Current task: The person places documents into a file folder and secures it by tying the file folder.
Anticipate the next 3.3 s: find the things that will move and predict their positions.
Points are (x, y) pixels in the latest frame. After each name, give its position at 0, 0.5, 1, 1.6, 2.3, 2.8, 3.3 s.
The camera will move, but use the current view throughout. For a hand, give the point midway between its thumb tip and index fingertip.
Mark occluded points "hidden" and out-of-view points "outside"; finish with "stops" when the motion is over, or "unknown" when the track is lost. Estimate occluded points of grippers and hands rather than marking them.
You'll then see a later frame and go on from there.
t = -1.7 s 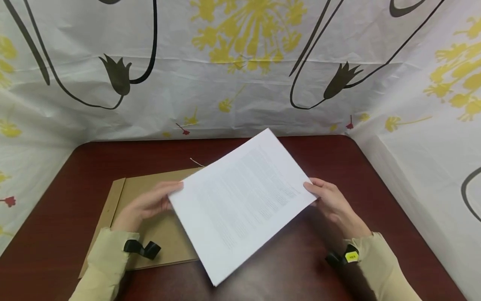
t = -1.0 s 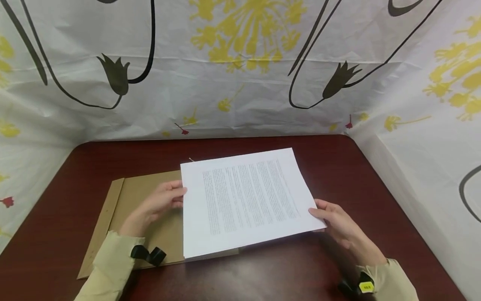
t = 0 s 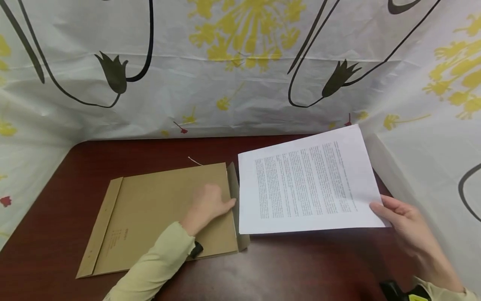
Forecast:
stack of printed white papers: (308, 184) (302, 182) (289, 186) (286, 182) (285, 193) (292, 187) hidden
left hand: (229, 203) (230, 205) (228, 203) (222, 201) (220, 198) (220, 198) unknown
right hand: (373, 202) (367, 199) (352, 198) (352, 194) (349, 204) (355, 200) unknown

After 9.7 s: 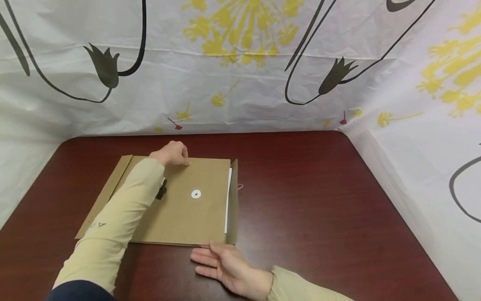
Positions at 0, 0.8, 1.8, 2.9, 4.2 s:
brown string-tie file folder: (165, 199) (179, 219) (227, 222) (220, 220) (223, 232)
left hand: (191, 162) (170, 179) (184, 195) (191, 157) (195, 182)
right hand: (209, 245) (255, 199) (268, 170) (262, 162) (257, 163)

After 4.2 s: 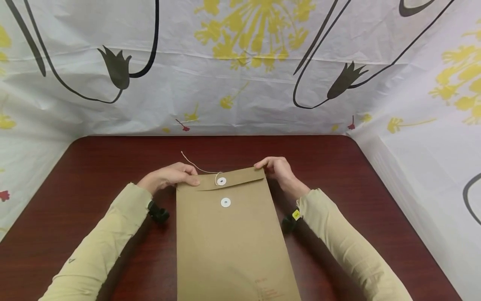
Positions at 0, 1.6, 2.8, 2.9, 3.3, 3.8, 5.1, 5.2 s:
brown string-tie file folder: (229, 234) (228, 231) (228, 224) (228, 225) (227, 222) (235, 214) (242, 213) (242, 213)
left hand: (202, 184) (197, 178) (192, 175) (193, 176) (184, 182) (177, 201) (184, 240) (184, 240)
right hand: (264, 166) (251, 246) unknown

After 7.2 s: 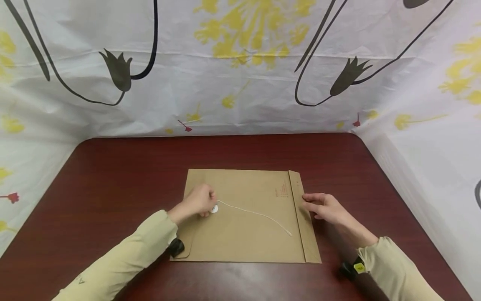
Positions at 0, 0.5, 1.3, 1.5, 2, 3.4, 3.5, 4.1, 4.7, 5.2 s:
left hand: (217, 203) (225, 204) (224, 219) (225, 220) (223, 218) (192, 236) stops
right hand: (306, 201) (307, 201) (295, 191) (261, 178) (238, 207) (249, 208) (251, 203) (252, 195) (227, 202) (229, 201)

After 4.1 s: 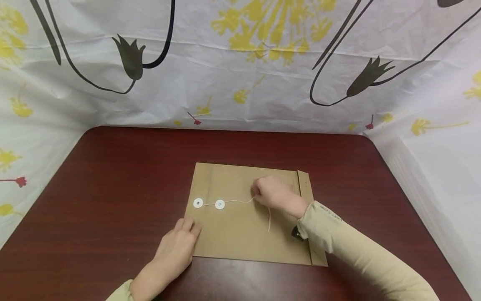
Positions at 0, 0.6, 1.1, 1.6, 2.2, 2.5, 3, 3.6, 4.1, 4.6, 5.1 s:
right hand: (262, 195) (236, 200) (239, 200) (229, 189) (236, 195) (237, 201) (234, 215) (207, 220) (190, 211) (189, 201) (185, 211)

